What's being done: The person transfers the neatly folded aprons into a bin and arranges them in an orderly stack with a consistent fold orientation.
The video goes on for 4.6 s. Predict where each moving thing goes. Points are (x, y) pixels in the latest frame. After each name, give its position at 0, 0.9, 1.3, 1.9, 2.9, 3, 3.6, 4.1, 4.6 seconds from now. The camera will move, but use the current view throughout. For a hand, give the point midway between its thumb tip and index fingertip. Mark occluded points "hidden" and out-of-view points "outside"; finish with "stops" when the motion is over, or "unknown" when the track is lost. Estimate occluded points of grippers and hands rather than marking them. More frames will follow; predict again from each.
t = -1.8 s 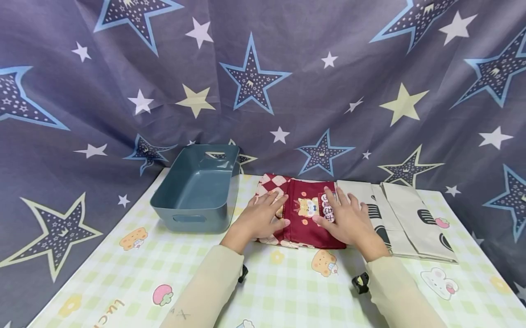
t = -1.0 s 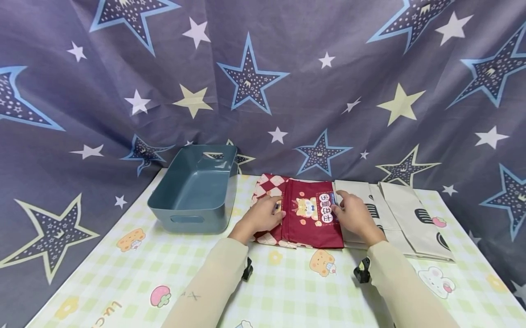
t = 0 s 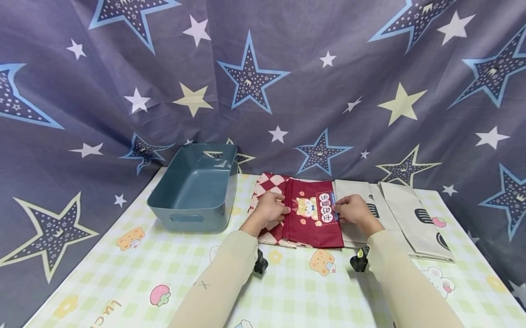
red apron with cartoon dog: (312, 211) (313, 210) (314, 206) (312, 198) (293, 182) (290, 179) (266, 172) (244, 168) (226, 166)
left hand: (281, 203) (286, 204) (287, 198) (283, 190) (264, 174) (260, 173) (236, 165) (215, 160) (198, 158)
right hand: (327, 206) (323, 204) (324, 199) (323, 189) (308, 175) (305, 173) (282, 164) (262, 160) (245, 159)

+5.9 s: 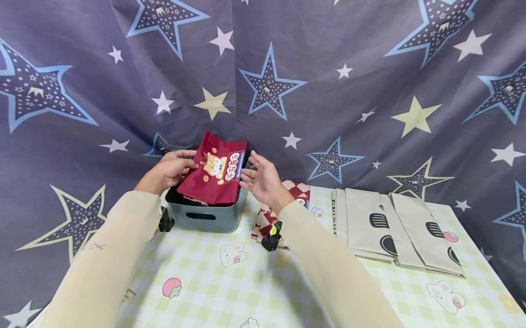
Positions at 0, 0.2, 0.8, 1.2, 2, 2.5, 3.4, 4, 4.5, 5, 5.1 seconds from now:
red apron with cartoon dog: (216, 169) (216, 169) (217, 174) (218, 175) (223, 192) stops
left hand: (193, 160) (194, 161) (195, 166) (194, 167) (201, 168) (216, 168) (252, 172) (272, 184) (272, 197) (271, 203) (272, 206)
right hand: (243, 154) (244, 155) (241, 160) (243, 159) (252, 165) (272, 169) (293, 180) (303, 187) (307, 193) (300, 198) (299, 200)

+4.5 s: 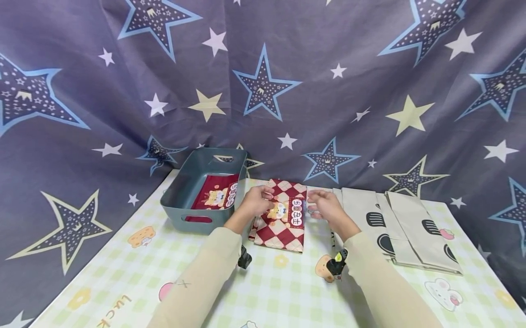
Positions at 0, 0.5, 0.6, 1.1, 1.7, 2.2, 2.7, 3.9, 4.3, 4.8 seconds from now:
red and cream checkered apron: (281, 214) (281, 214) (281, 214) (282, 213) (282, 213) (283, 213) (287, 213) (294, 204) (294, 193) (288, 183)
left hand: (268, 198) (268, 204) (268, 207) (267, 212) (265, 212) (260, 204) (266, 209) (271, 196) (271, 187) (264, 178)
right hand: (303, 193) (297, 198) (295, 200) (294, 209) (296, 213) (296, 214) (299, 210) (306, 198) (307, 188) (302, 178)

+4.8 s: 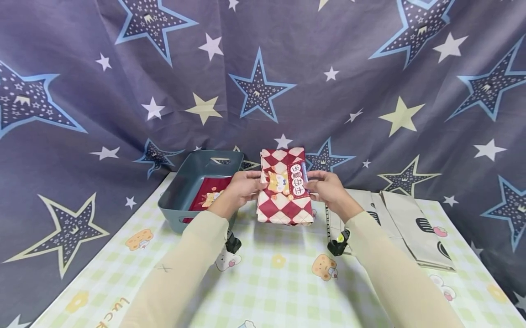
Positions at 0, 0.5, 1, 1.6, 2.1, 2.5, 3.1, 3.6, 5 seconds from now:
red and cream checkered apron: (284, 184) (272, 179) (257, 177) (242, 174) (225, 171) (215, 173) (208, 175) (212, 193) (212, 193)
left hand: (261, 179) (248, 174) (234, 171) (219, 167) (204, 164) (195, 163) (188, 168) (188, 172) (217, 173)
right hand: (298, 179) (288, 174) (275, 174) (258, 171) (246, 167) (239, 165) (231, 167) (228, 170) (269, 177)

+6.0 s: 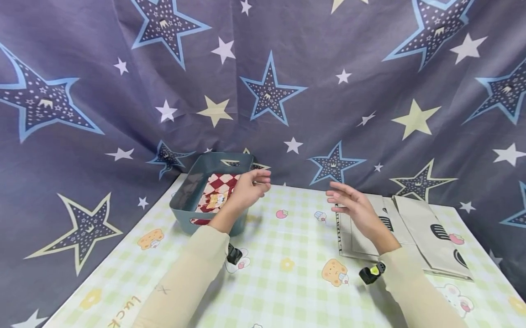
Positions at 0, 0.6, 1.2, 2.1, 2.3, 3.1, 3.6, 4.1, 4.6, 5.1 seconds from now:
beige apron with utensil print: (358, 232) (358, 232) (358, 232) (358, 232) (358, 232) (373, 224) (371, 222) (370, 223) (367, 223) (364, 218)
left hand: (264, 179) (282, 186) (307, 201) (329, 216) (329, 216) (331, 218) (334, 218) (333, 218) (332, 217) (330, 212)
right hand: (324, 188) (356, 187) (377, 189) (385, 207) (383, 215) (379, 222) (375, 223) (374, 224) (371, 224) (368, 217)

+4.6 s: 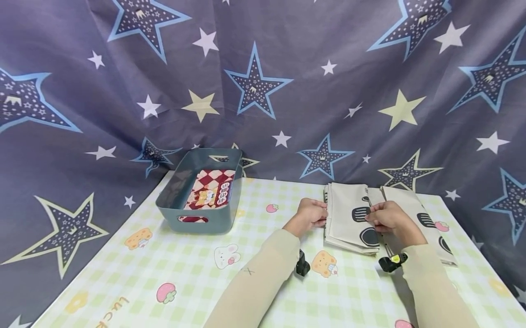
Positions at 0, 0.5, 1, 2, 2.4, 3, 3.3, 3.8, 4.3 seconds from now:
beige apron with utensil print: (350, 217) (348, 211) (344, 204) (326, 194) (317, 190) (299, 188) (289, 186) (273, 184) (259, 181)
left hand: (321, 210) (319, 206) (315, 200) (298, 187) (288, 184) (272, 181) (262, 179) (246, 178) (235, 174)
right hand: (359, 216) (356, 209) (353, 201) (335, 190) (326, 186) (312, 183) (301, 181) (284, 178) (270, 172)

